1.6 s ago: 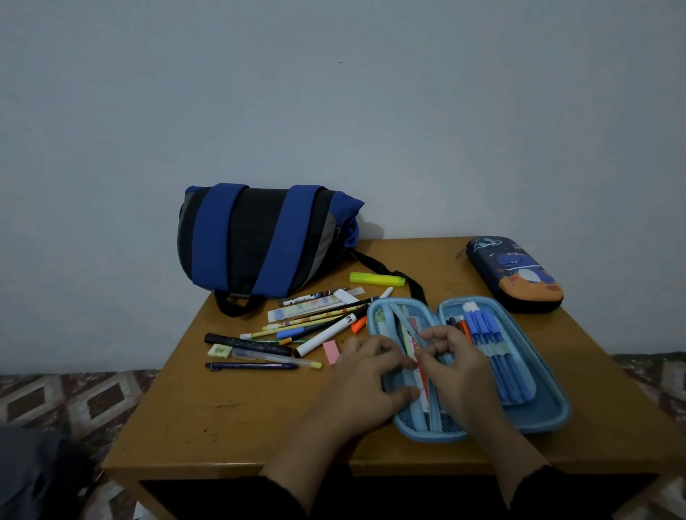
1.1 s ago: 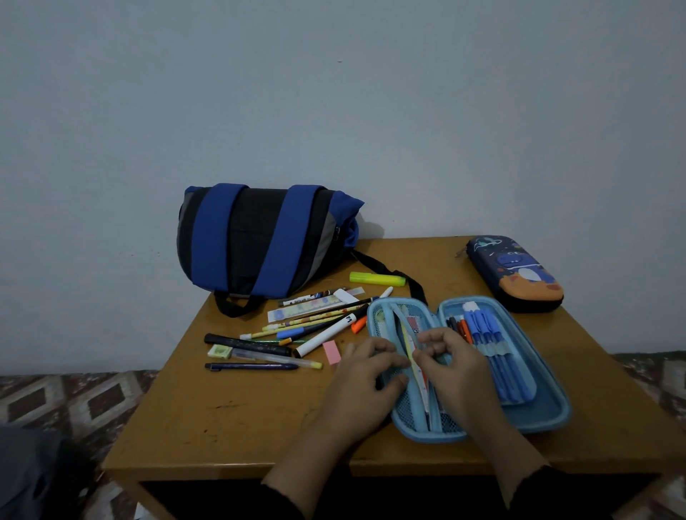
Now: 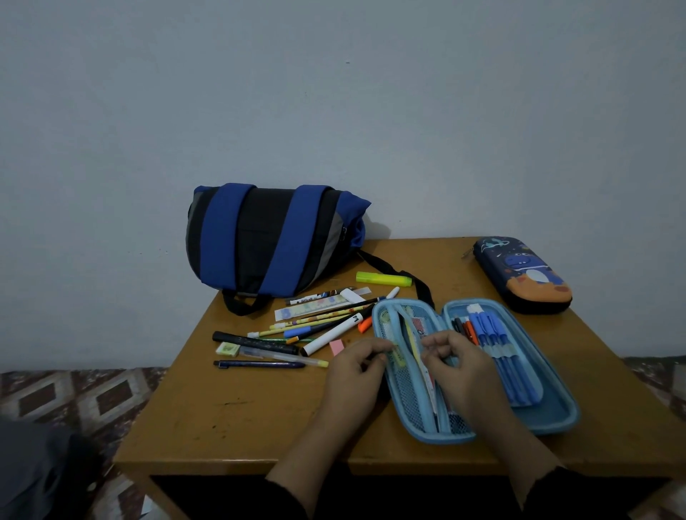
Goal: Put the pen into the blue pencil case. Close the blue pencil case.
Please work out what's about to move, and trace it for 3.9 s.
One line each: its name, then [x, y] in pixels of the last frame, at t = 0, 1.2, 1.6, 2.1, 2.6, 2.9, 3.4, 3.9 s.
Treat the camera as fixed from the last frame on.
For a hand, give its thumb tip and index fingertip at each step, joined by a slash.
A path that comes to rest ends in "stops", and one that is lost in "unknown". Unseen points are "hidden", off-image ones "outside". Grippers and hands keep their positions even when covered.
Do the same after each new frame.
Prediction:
blue space-print pencil case: [469, 371] [467, 370] [457, 365] [445, 354] [423, 355] [427, 353] [412, 333] [363, 303]
left hand: [380, 352]/[396, 344] [381, 341]/[390, 330] [374, 334]/[388, 329] [374, 335]/[385, 330] [374, 336]/[387, 317] [388, 336]/[391, 306] [387, 302]/[411, 311] [349, 287]/[370, 292]
right hand: [424, 350]/[422, 344] [507, 347]/[513, 346] [502, 336]/[491, 331] [493, 337]/[467, 344] [433, 333]/[434, 323] [432, 331]/[432, 320] [424, 309]/[396, 320] [405, 384]/[400, 357]

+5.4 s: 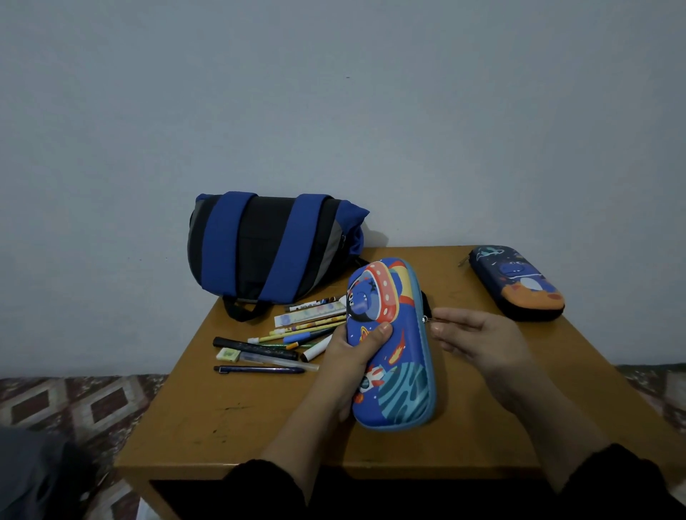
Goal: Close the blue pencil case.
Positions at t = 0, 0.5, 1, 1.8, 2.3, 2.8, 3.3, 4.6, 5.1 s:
blue space-print pencil case: [390, 343] [389, 362] [398, 372] [402, 347] [431, 306] [442, 265] [446, 271] [456, 273] [456, 273]
left hand: [393, 329]/[382, 324] [405, 353]/[397, 336] [405, 371]/[409, 344] [392, 350]/[392, 351] [403, 318]/[400, 313] [389, 325]/[391, 310] [392, 326]/[391, 311] [393, 332]/[394, 314] [392, 333]/[394, 315]
right hand: [434, 324]/[430, 312] [461, 278]/[454, 275] [431, 295]/[423, 294] [449, 304]/[424, 320] [451, 327]/[452, 323] [458, 278]/[457, 283] [468, 275]/[473, 284] [490, 297]/[524, 281] [491, 294]/[525, 283]

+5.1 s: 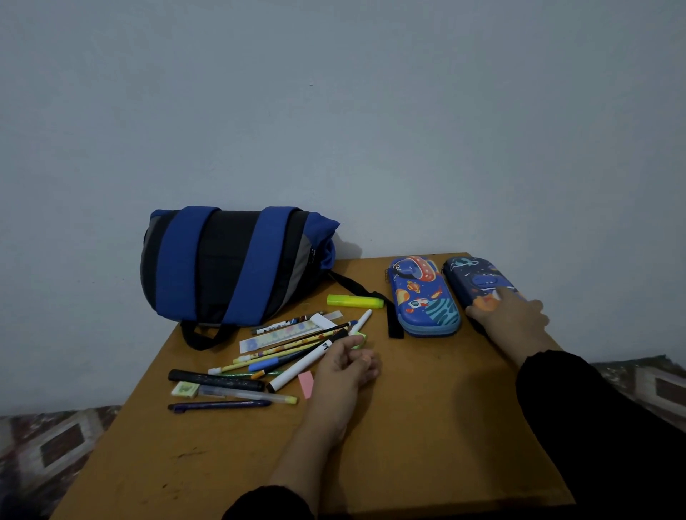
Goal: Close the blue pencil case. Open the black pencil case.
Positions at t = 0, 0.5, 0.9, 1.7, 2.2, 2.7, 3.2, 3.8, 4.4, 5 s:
black dinosaur-print pencil case: [485, 292] [449, 282] [375, 356] [399, 380] [393, 375] [380, 365] [343, 336] [330, 327] [322, 331] [371, 348]
left hand: [365, 355]/[367, 335] [374, 351]/[381, 345] [375, 335]/[362, 330] [400, 352]/[379, 331] [393, 357]/[381, 326] [376, 354]/[362, 321] [328, 323]/[324, 316] [316, 314]/[311, 314] [307, 325]/[296, 322] [345, 324]/[329, 304]
right hand: [466, 305]/[499, 292] [438, 311]/[470, 292] [373, 396]/[398, 357] [350, 295]/[347, 300] [368, 257]/[384, 269] [399, 279]/[402, 291] [388, 351]/[383, 368] [399, 379]/[403, 394] [377, 403]/[384, 420] [408, 343]/[381, 354]

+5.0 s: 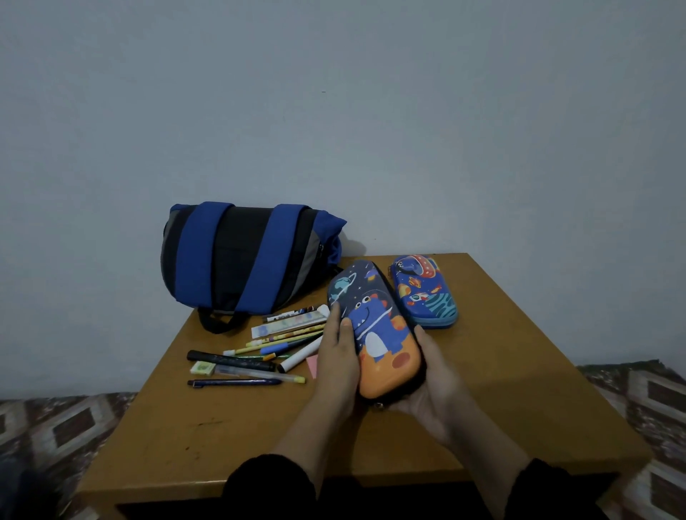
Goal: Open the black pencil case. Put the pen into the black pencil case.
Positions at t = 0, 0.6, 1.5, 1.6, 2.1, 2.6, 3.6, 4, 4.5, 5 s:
black dinosaur-print pencil case: [375, 332] [384, 337] [399, 348] [408, 357] [416, 396] [423, 394] stops
white marker with black cap: [302, 354] [302, 354] [302, 354] [302, 354] [302, 354] [302, 354] [328, 334] [401, 319] [426, 338] [418, 342]
left hand: [351, 311]/[337, 293] [379, 313]/[376, 314] [337, 349]/[355, 348] [341, 355]/[360, 351] [341, 383]/[349, 382] [348, 381]/[357, 369] [319, 341]/[320, 331] [392, 306]/[374, 279] [419, 326]/[395, 286] [407, 326]/[390, 304]
right hand: [408, 329]/[384, 339] [413, 334]/[411, 319] [474, 364]/[447, 353] [481, 368]/[456, 363] [491, 396]/[479, 404] [415, 379]/[412, 367] [426, 366]/[411, 349] [477, 382]/[470, 374] [456, 391]/[451, 379] [468, 382]/[468, 367]

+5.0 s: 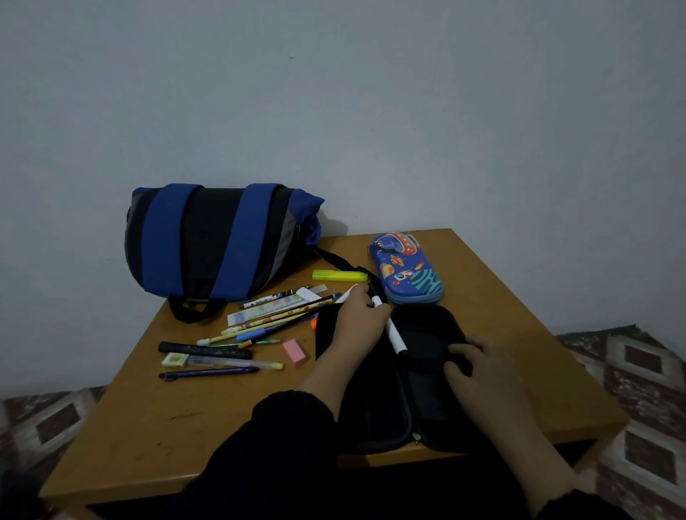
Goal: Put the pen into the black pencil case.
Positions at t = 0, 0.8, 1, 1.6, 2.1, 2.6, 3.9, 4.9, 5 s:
white marker with black cap: [388, 324] [392, 331] [402, 349] [418, 353] [412, 342] [354, 365] [368, 378] [379, 384] [379, 384]
left hand: [387, 306]/[370, 284] [388, 318]/[371, 283] [407, 330]/[391, 290] [348, 322]/[355, 311] [320, 330]/[329, 321] [343, 331]/[348, 344] [357, 352]/[361, 356] [308, 306]/[310, 299] [309, 308]/[309, 305]
right hand: [448, 358]/[449, 343] [452, 344]/[438, 342] [458, 353]/[446, 345] [416, 337]/[431, 352] [412, 335]/[428, 355] [342, 352]/[357, 362] [367, 348]/[367, 364] stops

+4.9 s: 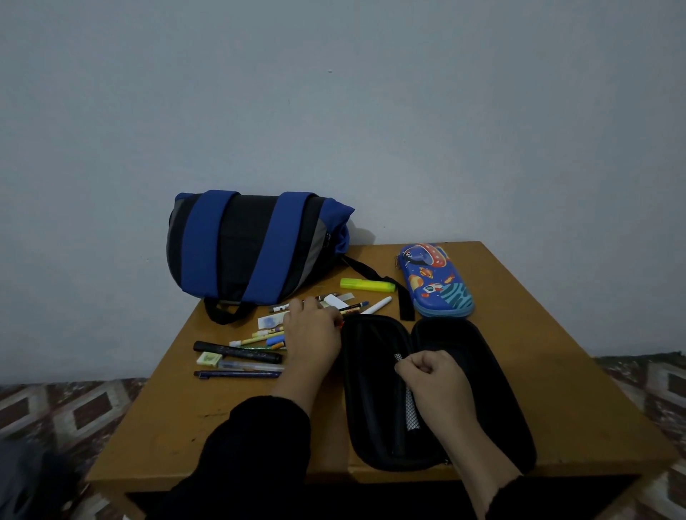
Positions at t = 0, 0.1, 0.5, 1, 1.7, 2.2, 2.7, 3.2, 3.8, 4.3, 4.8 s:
white pen with orange cap: [366, 314] [365, 312] [338, 271] [368, 376] [396, 398] [401, 409] stops
blue capped ballpoint pen: [281, 340] [281, 340] [281, 340] [281, 340] [281, 340] [308, 334] [308, 336] [308, 339] [368, 316] [437, 329] [468, 356]
left hand: [337, 314]/[339, 307] [338, 316]/[338, 313] [307, 279]/[312, 283] [363, 315]/[357, 317] [395, 406]/[387, 345] [291, 320]/[296, 314] [290, 328]/[291, 329] [297, 332]/[293, 330] [345, 304]/[341, 287] [413, 293]/[411, 288] [449, 315]/[439, 305]
right hand: [398, 361]/[400, 375] [398, 361]/[400, 375] [398, 361]/[400, 377] [398, 362]/[402, 381] [398, 362]/[402, 378] [400, 363]/[399, 374] [399, 363]/[400, 375] [394, 366]/[396, 375] [476, 368]/[469, 348] [499, 383]/[475, 349] [497, 386]/[476, 353]

